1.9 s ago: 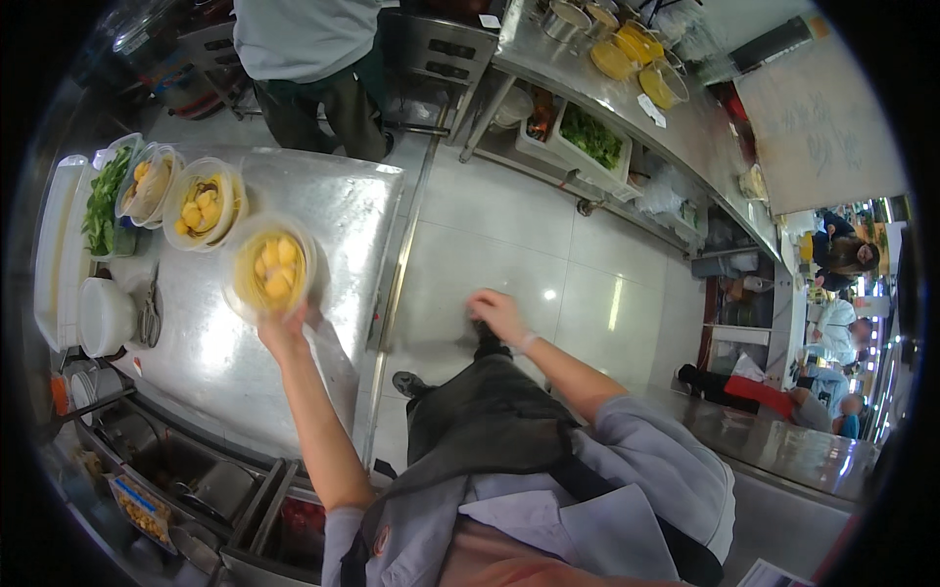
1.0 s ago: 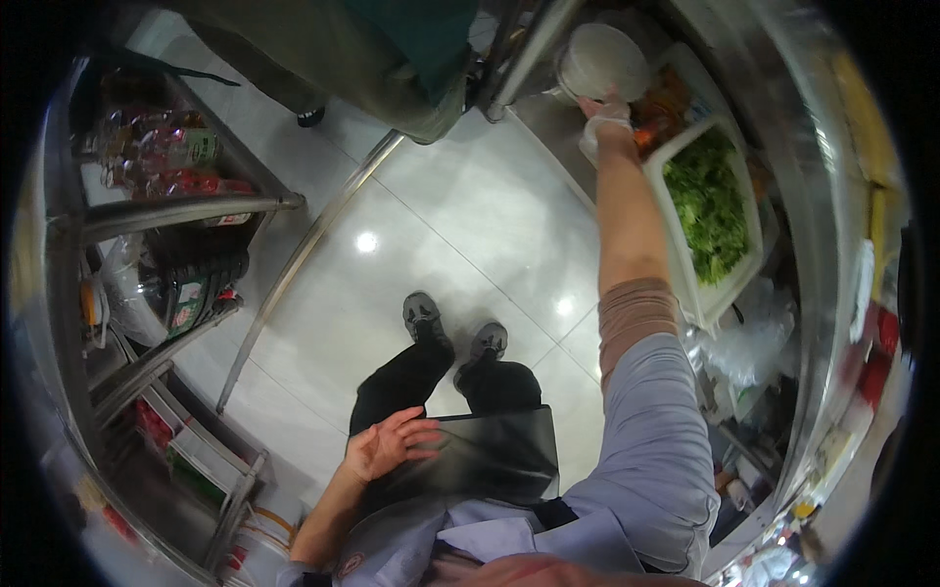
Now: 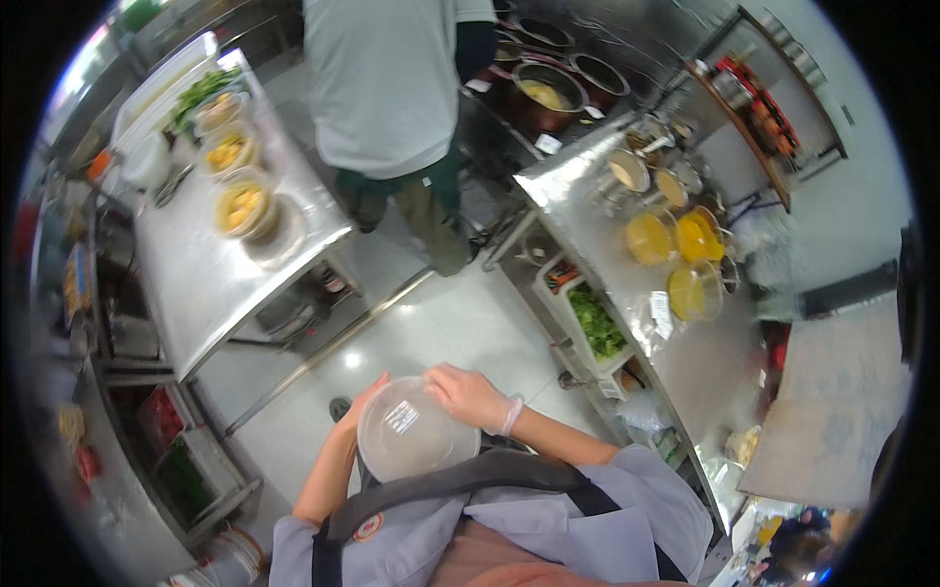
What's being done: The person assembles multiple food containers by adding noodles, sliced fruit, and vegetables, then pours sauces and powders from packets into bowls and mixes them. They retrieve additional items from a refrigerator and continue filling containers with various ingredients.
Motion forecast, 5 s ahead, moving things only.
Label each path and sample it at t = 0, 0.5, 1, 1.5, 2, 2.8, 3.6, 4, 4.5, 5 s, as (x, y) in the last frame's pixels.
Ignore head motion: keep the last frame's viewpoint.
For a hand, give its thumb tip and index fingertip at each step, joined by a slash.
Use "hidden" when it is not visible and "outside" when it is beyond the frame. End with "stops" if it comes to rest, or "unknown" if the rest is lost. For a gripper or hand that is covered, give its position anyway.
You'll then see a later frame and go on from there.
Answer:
clear plastic powder tub: (417, 434) (241, 410) (188, 373) (188, 310) (167, 321) stops
clear round lid with white label: (417, 430) (310, 394) (263, 362) (236, 237) (226, 309) hidden hidden hidden hidden (148, 532)
steel seasoning pot with pale powder: hidden hidden hidden hidden hidden hidden (674, 138) (656, 130) (677, 120) (586, 133)
left hand: (384, 369)/(407, 387) (182, 344)/(210, 348) (145, 343)/(158, 343) (142, 319)/(158, 298) (121, 359)/(132, 344) (151, 440)/(153, 441) (267, 397)/(270, 402) (400, 415)/(403, 423) (425, 426)/(430, 434) (352, 445)/(354, 446)
right hand: (430, 389)/(435, 388) (173, 374)/(169, 368) (131, 322)/(137, 326) (161, 229)/(163, 232) (132, 340)/(122, 341) (212, 394)/(211, 387) (711, 258)/(706, 259) (670, 142)/(665, 144) (690, 135)/(689, 138) (611, 112)/(592, 105)

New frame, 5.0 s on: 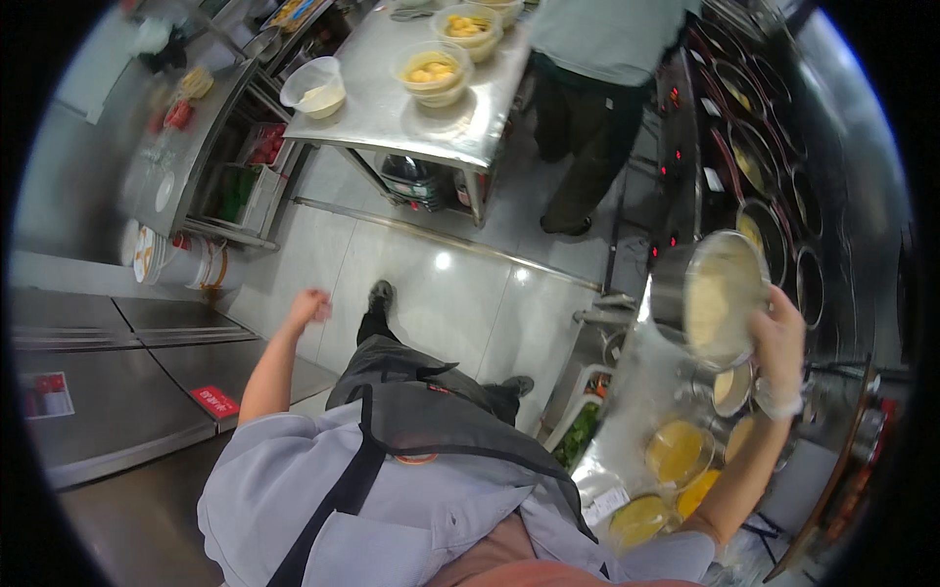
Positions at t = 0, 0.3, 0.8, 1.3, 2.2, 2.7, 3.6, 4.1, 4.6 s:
clear plastic powder tub: (314, 90) (314, 90) (292, 48) (327, 45) (341, 61) (337, 72) (337, 78) (339, 38) (328, 61)
steel seasoning pot with pale powder: (711, 299) (396, 145) (341, 89) (320, 79) (320, 79) (320, 79) (320, 79) (336, 84) (334, 186)
left hand: (322, 293)/(325, 296) (285, 101)/(285, 117) (275, 71)/(287, 60) (306, 63)/(315, 52) (325, 70)/(326, 60) (324, 77)/(323, 63) (321, 82)/(326, 73) (320, 61)/(326, 56) (308, 77)/(319, 75)
right hand: (760, 313)/(753, 285) (444, 142)/(449, 133) (360, 97)/(373, 95) (343, 47)/(365, 45) (355, 72)/(367, 60) (355, 76)/(361, 64) (356, 80)/(361, 70) (362, 96)/(369, 102) (333, 218)/(338, 221)

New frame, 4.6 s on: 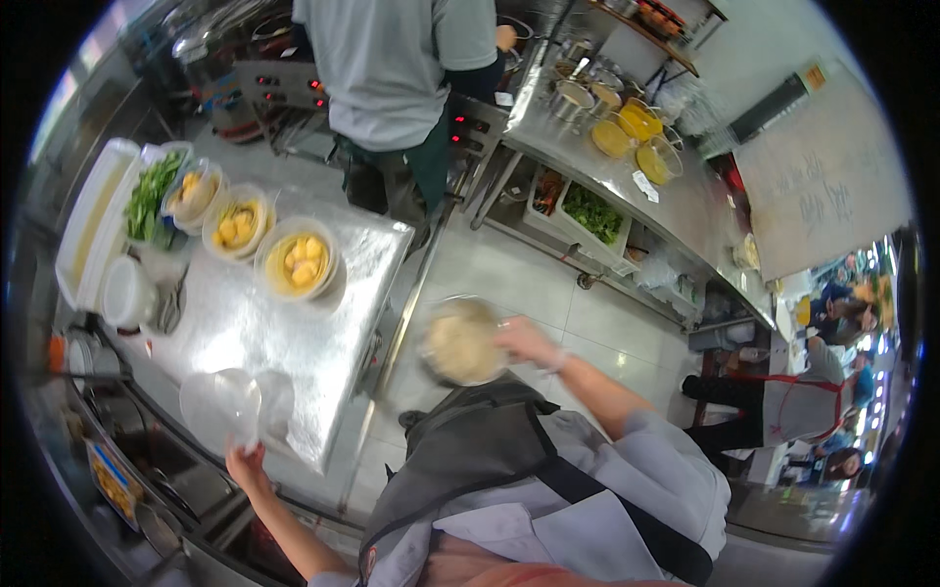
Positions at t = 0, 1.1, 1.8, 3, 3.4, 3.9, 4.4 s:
clear plastic powder tub: (222, 411) (453, 497) (377, 496) (308, 495) (301, 501) (284, 539) (258, 423)
clear round lid with white label: outside outside outside hidden hidden outside (250, 426)
left hand: (235, 446)/(231, 434) (504, 504)/(497, 492) (400, 529)/(378, 518) outside outside outside (239, 442)/(227, 430)
right hand: (494, 344)/(494, 342) (573, 54)/(571, 55) (387, 428)/(364, 415) (308, 488)/(310, 486) (317, 504)/(311, 497) (325, 540)/(324, 544) (277, 412)/(266, 409)

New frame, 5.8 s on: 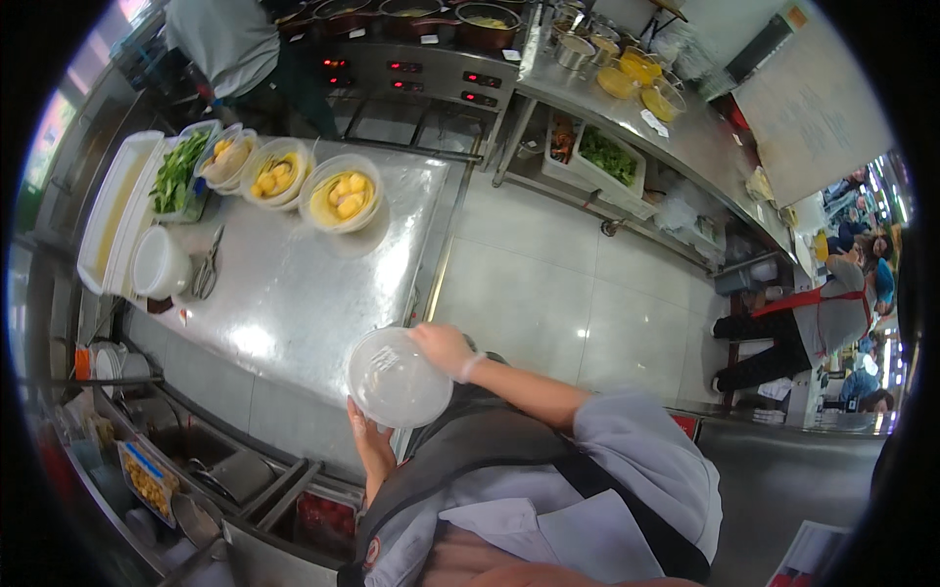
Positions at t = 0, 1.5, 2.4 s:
left hand: (364, 406)/(363, 392) (526, 230)/(522, 232) (542, 232)/(539, 240)
right hand: (410, 337)/(419, 339) (534, 162)/(534, 165) (606, 116)/(596, 123)

